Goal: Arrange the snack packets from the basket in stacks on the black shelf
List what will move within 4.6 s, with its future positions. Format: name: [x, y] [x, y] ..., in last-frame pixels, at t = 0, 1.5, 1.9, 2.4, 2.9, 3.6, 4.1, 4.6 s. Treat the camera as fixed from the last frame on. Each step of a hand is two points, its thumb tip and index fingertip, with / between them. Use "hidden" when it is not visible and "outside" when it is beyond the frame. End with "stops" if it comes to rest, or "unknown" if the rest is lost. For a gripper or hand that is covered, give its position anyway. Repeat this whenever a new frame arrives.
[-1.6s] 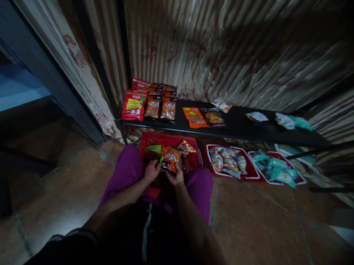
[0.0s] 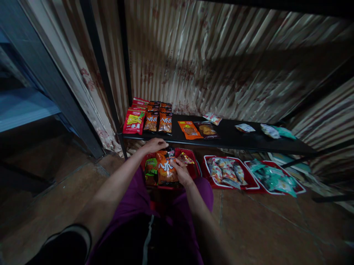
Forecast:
orange and black snack packets: [166, 168] [167, 157] [166, 156] [165, 151] [166, 148] [164, 147] [159, 150] [167, 162]
left hand: [168, 147]/[166, 148] [163, 155]/[163, 156] [162, 153]/[162, 154] [164, 154]/[163, 152] [164, 155]/[163, 150] [161, 155]/[157, 145] [160, 150]/[159, 147] [164, 160]/[167, 158]
right hand: [171, 161]/[169, 159] [176, 146]/[174, 148] [171, 155]/[172, 153] [171, 154]/[173, 152] [167, 162]/[170, 156] [165, 163]/[168, 153] [161, 171]/[159, 157] [177, 146]/[176, 147]

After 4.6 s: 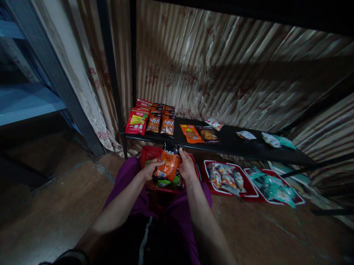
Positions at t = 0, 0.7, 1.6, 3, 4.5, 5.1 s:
orange and black snack packets: [169, 163] [172, 162] [164, 150] [165, 159] [157, 123] [156, 125]
left hand: [166, 162]/[168, 160] [168, 168]/[170, 163] [164, 156]/[164, 154] [161, 161]/[160, 157] [152, 128]/[151, 122] [152, 129]/[150, 124]
right hand: [179, 148]/[178, 149] [183, 146]/[183, 147] [167, 162]/[169, 155] [167, 165]/[168, 161] [157, 130]/[162, 127] [157, 131]/[161, 127]

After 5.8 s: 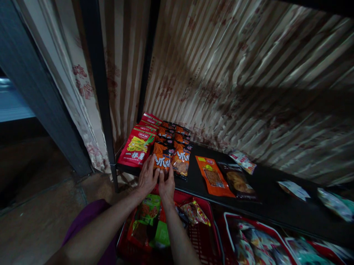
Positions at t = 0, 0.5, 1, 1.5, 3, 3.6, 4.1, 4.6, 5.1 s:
right hand: [162, 171]/[169, 164] [163, 170]/[169, 165] [162, 170]/[168, 164] [162, 169]/[169, 163] [161, 168]/[168, 162] [162, 169]/[168, 163] [162, 168]/[168, 163] [163, 166]/[171, 159] [169, 152]/[174, 145]

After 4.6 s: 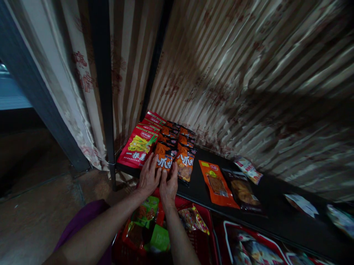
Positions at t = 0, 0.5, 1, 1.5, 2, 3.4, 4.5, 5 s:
orange and black snack packets: [165, 159] [164, 159] [163, 158] [163, 156] [164, 156] [163, 153] stops
right hand: [165, 170]/[174, 162] [173, 156]/[179, 148] [171, 153]/[176, 146] [172, 151]/[175, 145] [172, 151]/[175, 145] [171, 148]/[175, 144] [167, 152]/[168, 143] [168, 152]/[169, 144]

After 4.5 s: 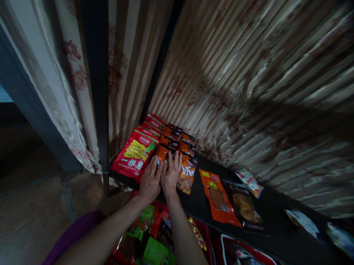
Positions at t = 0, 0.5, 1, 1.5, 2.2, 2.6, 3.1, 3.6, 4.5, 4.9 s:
orange and black snack packets: [163, 158] [162, 159] [163, 162] [163, 162] [163, 161] [163, 163] [161, 167] stops
left hand: [157, 174]/[163, 162] [159, 177]/[163, 163] [157, 187]/[165, 172] [158, 186]/[165, 171] [159, 186]/[165, 172] [153, 180]/[156, 166] [127, 174]/[131, 161] [135, 177]/[140, 163] [180, 207]/[186, 190] [182, 209]/[187, 190]
right hand: [167, 162]/[169, 151] [168, 162]/[170, 153] [175, 153]/[174, 148] [175, 149]/[173, 150] [173, 151]/[171, 145] [159, 188]/[159, 175] [132, 191]/[134, 175] [147, 201]/[148, 184] [193, 186]/[197, 180] [191, 185]/[192, 179]

